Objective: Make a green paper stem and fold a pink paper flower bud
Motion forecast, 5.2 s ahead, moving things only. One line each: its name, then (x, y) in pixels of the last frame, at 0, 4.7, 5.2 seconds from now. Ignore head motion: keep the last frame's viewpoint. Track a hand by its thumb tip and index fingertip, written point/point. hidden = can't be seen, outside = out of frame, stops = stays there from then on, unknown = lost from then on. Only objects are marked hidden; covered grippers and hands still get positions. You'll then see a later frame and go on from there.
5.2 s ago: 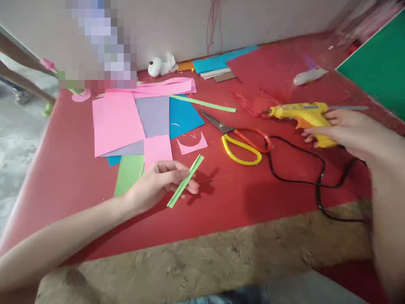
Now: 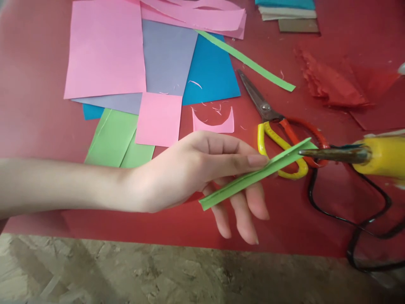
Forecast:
left hand: (267, 161)/(263, 192) (273, 146)/(308, 173) (272, 146)/(300, 170)

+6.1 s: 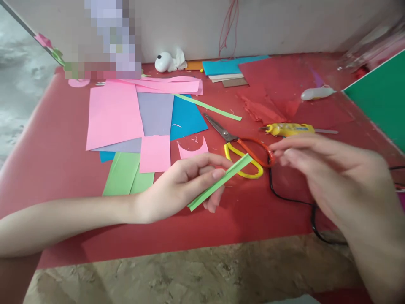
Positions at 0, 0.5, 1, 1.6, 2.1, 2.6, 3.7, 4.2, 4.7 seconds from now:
folded green paper strip: (221, 182) (226, 177) (219, 181) (214, 189) (213, 184) (225, 173) (224, 179) (219, 178) (218, 180)
left hand: (227, 168)/(233, 174) (229, 170)/(234, 174) (231, 169)/(236, 184) (229, 178)/(232, 186) (226, 170)/(232, 180) (223, 161)/(233, 167) (227, 171)/(237, 178) (222, 167)/(226, 178) (222, 170)/(221, 179)
right hand: (285, 147)/(275, 145) (255, 157)/(244, 158) (244, 162)/(241, 167) (238, 167)/(235, 174) unknown

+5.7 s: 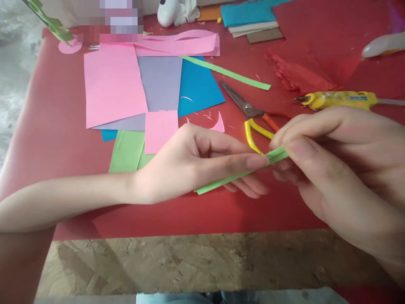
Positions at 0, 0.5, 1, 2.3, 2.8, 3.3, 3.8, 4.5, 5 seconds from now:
folded green paper strip: (244, 174) (242, 179) (234, 181) (265, 160) (281, 155) (267, 157) (254, 150) (257, 157) (256, 177)
left hand: (269, 162)/(276, 186) (264, 168)/(286, 191) (271, 170)/(275, 192) (265, 168)/(258, 185) (270, 169)/(251, 162) (278, 166)/(248, 157) (240, 149)/(238, 155) (246, 148)/(229, 158) (240, 135)/(214, 169)

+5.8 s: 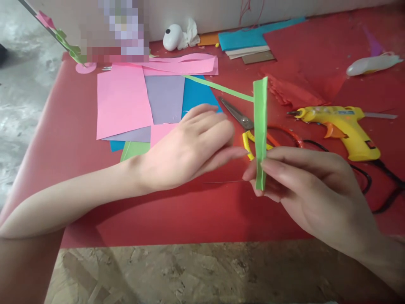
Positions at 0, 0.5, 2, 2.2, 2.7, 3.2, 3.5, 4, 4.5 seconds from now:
folded green paper strip: (260, 135) (254, 134) (267, 139) (267, 143) (254, 157) (259, 152) (255, 150) (269, 138) (275, 133)
left hand: (240, 149)/(219, 159) (240, 130)/(220, 147) (244, 168)/(250, 174) (250, 175)/(257, 179) (245, 179)/(247, 189) (253, 182)/(252, 185) (244, 172)/(245, 181) (252, 173)/(255, 173) (234, 149)/(232, 163)
right hand: (255, 159)/(248, 182) (252, 158)/(239, 178) (247, 181)/(255, 191) (252, 179)/(264, 197) (243, 188)/(263, 202) (246, 187)/(266, 199) (239, 183)/(255, 191) (249, 172)/(258, 190) (249, 170)/(262, 192)

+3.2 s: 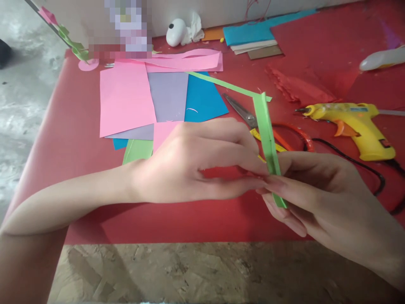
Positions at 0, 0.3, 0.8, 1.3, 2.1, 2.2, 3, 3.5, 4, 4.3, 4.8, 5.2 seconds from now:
folded green paper strip: (269, 150) (264, 148) (280, 135) (286, 130) (282, 133) (282, 132) (269, 142) (269, 136) (255, 146) (274, 133) (260, 143) (259, 141)
left hand: (263, 182)/(261, 185) (252, 172)/(254, 181) (261, 173)/(265, 172) (242, 147)/(240, 161) (255, 171)/(257, 168) (256, 173)/(257, 168) (242, 154)/(234, 157) (250, 172)/(240, 183) (224, 171)/(220, 178) (237, 147)/(226, 158) (248, 171)/(232, 183) (227, 162)/(212, 171)
right hand: (254, 187)/(275, 200) (246, 183)/(263, 191) (257, 171)/(266, 191) (257, 170)/(271, 193) (256, 165)/(266, 185) (255, 166)/(267, 185) (247, 171)/(266, 191) (248, 166)/(262, 186) (234, 174)/(254, 188) (250, 167)/(260, 184) (237, 173)/(261, 188) (239, 169)/(254, 187)

